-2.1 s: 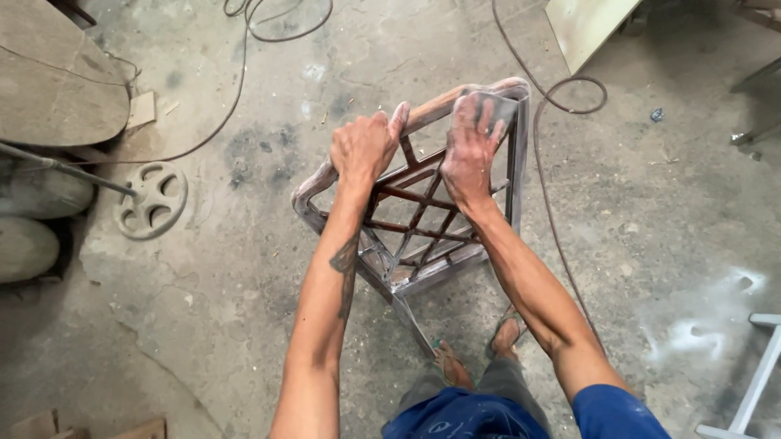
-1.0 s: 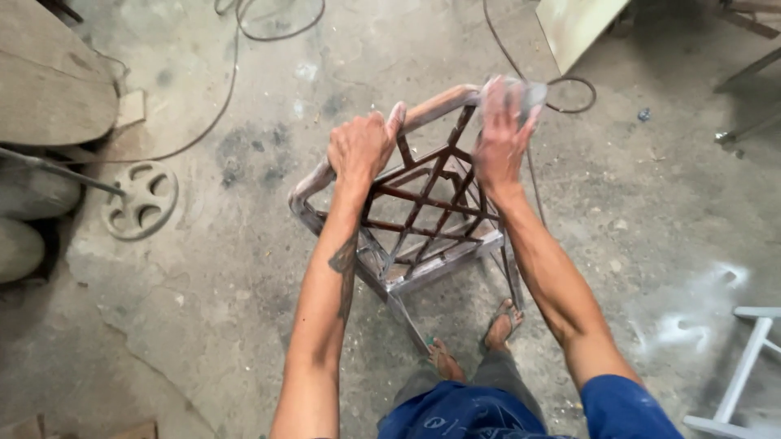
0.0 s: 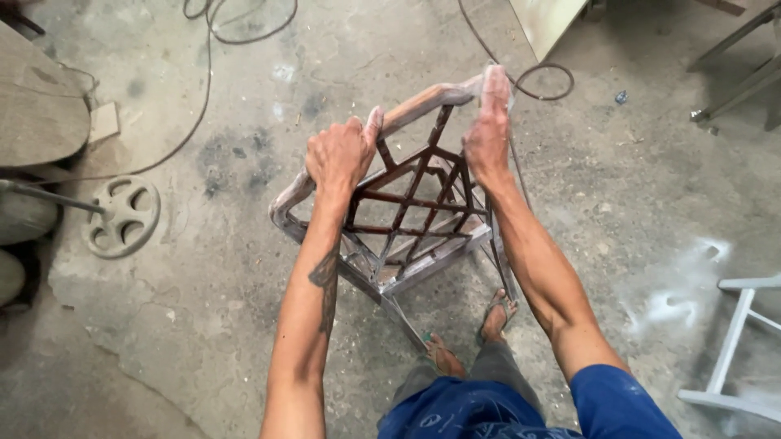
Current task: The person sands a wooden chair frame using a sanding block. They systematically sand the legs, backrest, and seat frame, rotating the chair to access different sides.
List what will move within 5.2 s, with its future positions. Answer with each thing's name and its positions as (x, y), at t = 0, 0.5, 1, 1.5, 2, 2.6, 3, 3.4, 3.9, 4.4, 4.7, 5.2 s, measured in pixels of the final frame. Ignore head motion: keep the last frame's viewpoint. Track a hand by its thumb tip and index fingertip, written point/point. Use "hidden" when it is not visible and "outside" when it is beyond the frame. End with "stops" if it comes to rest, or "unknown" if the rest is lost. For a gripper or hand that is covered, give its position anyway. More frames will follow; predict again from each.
wooden lattice-back chair frame: (404, 206) (401, 203) (399, 202) (402, 203) (399, 203) (397, 211) (387, 221) (385, 226) (402, 214) (425, 197) (428, 199) (410, 212)
gray sanding block: (495, 88) (491, 90) (490, 89) (489, 99) (521, 130) (491, 97) (432, 113) (335, 181) (485, 53) (482, 76) (479, 71) (470, 68)
left hand: (379, 113)/(354, 149) (379, 112)/(355, 147) (377, 112)/(353, 147) (378, 115)/(354, 149) (377, 112)/(356, 144) (362, 99)/(355, 141) (313, 161)/(322, 168) (246, 175)/(286, 209) (258, 174)/(284, 189) (431, 103)/(398, 99) (454, 106)/(448, 80) (457, 95)/(436, 89)
right hand: (494, 124)/(497, 64) (490, 119)/(496, 70) (492, 113)/(502, 72) (481, 116)/(490, 79) (507, 133)/(525, 105) (478, 116)/(497, 82) (414, 123)/(421, 94) (340, 195)/(295, 185) (506, 31)/(498, 39) (501, 42)/(490, 59) (500, 38)/(491, 53) (486, 38)/(483, 49)

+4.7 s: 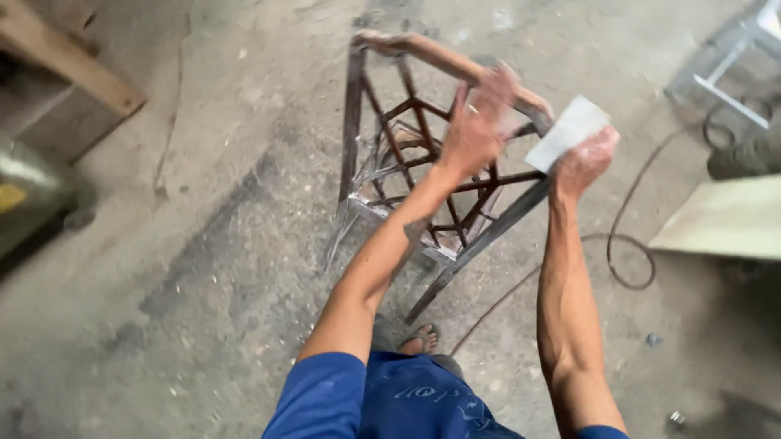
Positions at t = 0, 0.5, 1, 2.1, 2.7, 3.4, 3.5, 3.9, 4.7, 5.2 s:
wooden lattice-back chair frame: (430, 165) (410, 156) (417, 133) (438, 134) (440, 138) (436, 147) (433, 147) (431, 150) stops
gray sanding block: (567, 135) (566, 127) (572, 75) (380, 45) (378, 35) (394, 53) (379, 44) (371, 37) (392, 72) (370, 50)
left hand: (516, 124)/(533, 99) (524, 117)/(523, 100) (559, 69)/(559, 53) (386, 80)/(372, 20) (389, 73)/(370, 19) (402, 83)/(385, 30) (395, 81)/(374, 26) (386, 80)/(366, 25) (406, 97)/(388, 46) (380, 84)/(358, 32)
right hand: (607, 131)/(591, 137) (600, 119)/(590, 127) (609, 54)/(597, 75) (510, 65)/(531, 79) (504, 78)/(529, 88) (501, 85)/(528, 91) (501, 86)/(528, 93) (500, 89)/(528, 96) (498, 95)/(527, 100) (494, 96)/(522, 101)

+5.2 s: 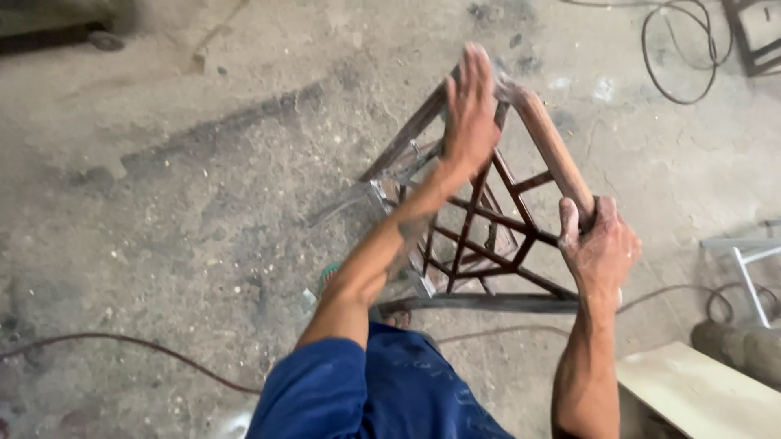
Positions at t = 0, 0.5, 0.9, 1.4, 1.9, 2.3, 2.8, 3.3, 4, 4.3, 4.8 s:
wooden lattice-back chair frame: (471, 210) (473, 209) (476, 209) (472, 207) (475, 213) (472, 211) (471, 207) (470, 201) (473, 170) (473, 175) (466, 170)
gray sanding block: (478, 76) (487, 88) (482, 73) (522, 121) (492, 73) (485, 87) (505, 109) (604, 132) (634, 141) (578, 117) (547, 76)
left hand: (466, 112)/(479, 52) (488, 124)/(502, 76) (471, 117)/(489, 59) (504, 145)/(533, 99) (477, 118)/(500, 62) (474, 129)/(495, 74) (490, 136)/(523, 85) (583, 151)/(603, 125) (496, 44)/(496, 65) (494, 48)/(492, 67) (487, 48)/(489, 67)
right hand: (569, 201)/(591, 220) (570, 201)/(593, 223) (573, 200)/(594, 221) (565, 204)/(589, 215) (570, 204)/(590, 224) (568, 202)/(591, 221) (569, 205)/(592, 217) (618, 168)/(607, 168) (634, 123)/(661, 129) (562, 107)/(594, 97) (524, 65)/(552, 56)

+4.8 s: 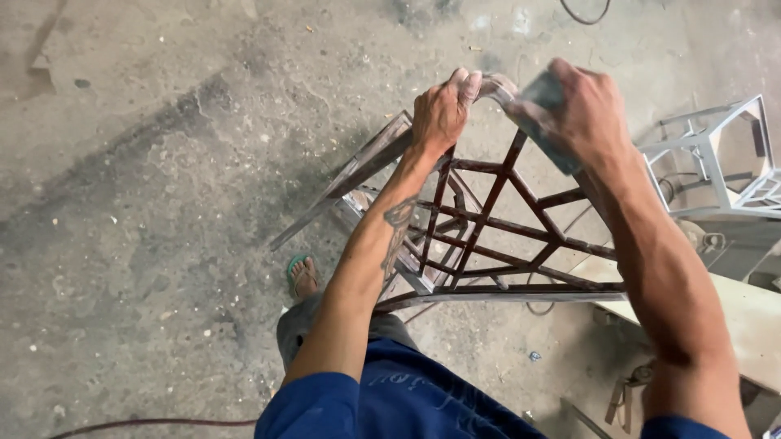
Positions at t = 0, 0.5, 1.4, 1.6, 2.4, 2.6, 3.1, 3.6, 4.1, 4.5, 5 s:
wooden lattice-back chair frame: (470, 217) (469, 210) (470, 207) (469, 207) (470, 207) (471, 208) (471, 207) (476, 207) (477, 208) (488, 212) (506, 219)
gray sanding block: (549, 116) (566, 126) (508, 86) (516, 95) (550, 112) (526, 96) (564, 121) (568, 130) (589, 158) (590, 165) (647, 275)
left hand: (473, 84)/(467, 92) (464, 74)/(462, 107) (441, 85)/(443, 125) (442, 84)/(446, 128) (443, 83)/(445, 124) (441, 83)/(447, 125) (442, 83)/(446, 123) (438, 80)/(446, 122) (439, 80)/(444, 119) (441, 81)/(449, 111) (443, 72)/(440, 110)
right hand: (522, 105)/(550, 90) (526, 113)/(555, 109) (480, 76)/(502, 62) (484, 83)/(507, 84) (508, 96)/(535, 113) (496, 88)/(523, 88) (538, 109)/(571, 117) (542, 112)/(562, 127) (562, 135)/(595, 133) (563, 147)/(603, 167) (630, 255)/(646, 266)

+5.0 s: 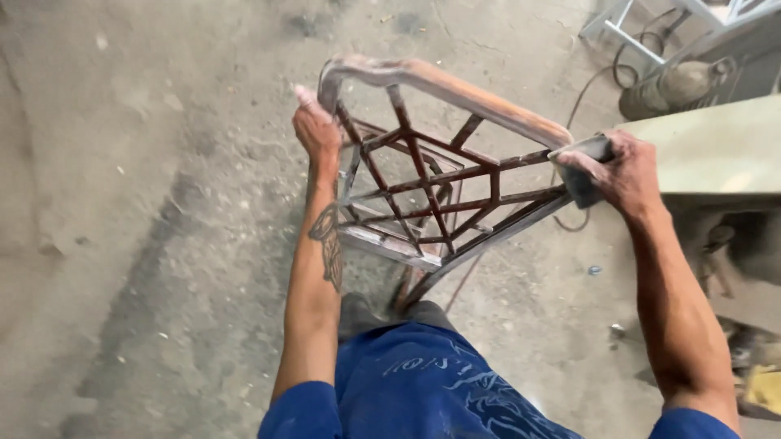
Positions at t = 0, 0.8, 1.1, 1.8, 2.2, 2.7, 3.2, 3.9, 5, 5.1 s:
wooden lattice-back chair frame: (430, 185) (428, 194) (427, 189) (410, 233) (410, 248) (392, 231) (326, 197) (365, 208) (361, 221) (362, 222)
gray sanding block: (586, 168) (572, 168) (572, 169) (564, 186) (557, 191) (552, 174) (387, 188) (276, 132) (293, 141) (285, 151)
left hand: (299, 90)/(326, 119) (523, 156)/(545, 121) (370, 80)/(350, 33) (351, 108)/(358, 113) (287, 143)/(308, 139) (290, 167)/(297, 155) (286, 128)/(286, 100) (305, 181)/(309, 139) (293, 176)/(298, 139) (295, 173)/(301, 139)
right hand: (559, 158)/(581, 159) (559, 143)/(579, 156) (563, 140)/(582, 160) (562, 162)/(584, 181) (557, 159)/(576, 186) (552, 143)/(565, 159) (412, 177)/(423, 172) (273, 92)/(291, 135) (307, 105)/(308, 141) (308, 107)/(314, 141)

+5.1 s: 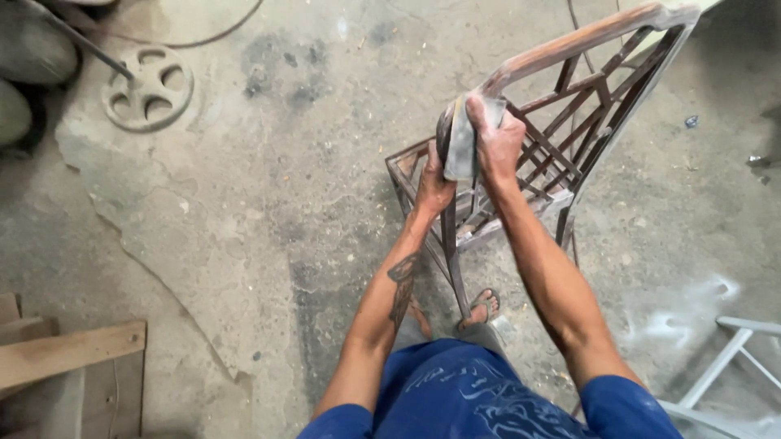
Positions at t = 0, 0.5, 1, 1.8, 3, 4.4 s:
wooden lattice-back chair frame: (535, 165) (529, 150) (542, 124) (583, 118) stops
gray sanding block: (469, 137) (470, 149) (509, 196) (606, 44) (648, 6) (714, 8)
left hand: (455, 165)/(443, 137) (456, 154)/(430, 128) (483, 64)/(462, 53) (581, 7)/(540, 31) outside/(523, 50) (564, 30)/(529, 47)
right hand: (477, 89)/(485, 116) (470, 121)/(477, 141) (522, 168)/(526, 169) (626, 19)/(656, 15) (611, 47)/outside (679, 47)/outside

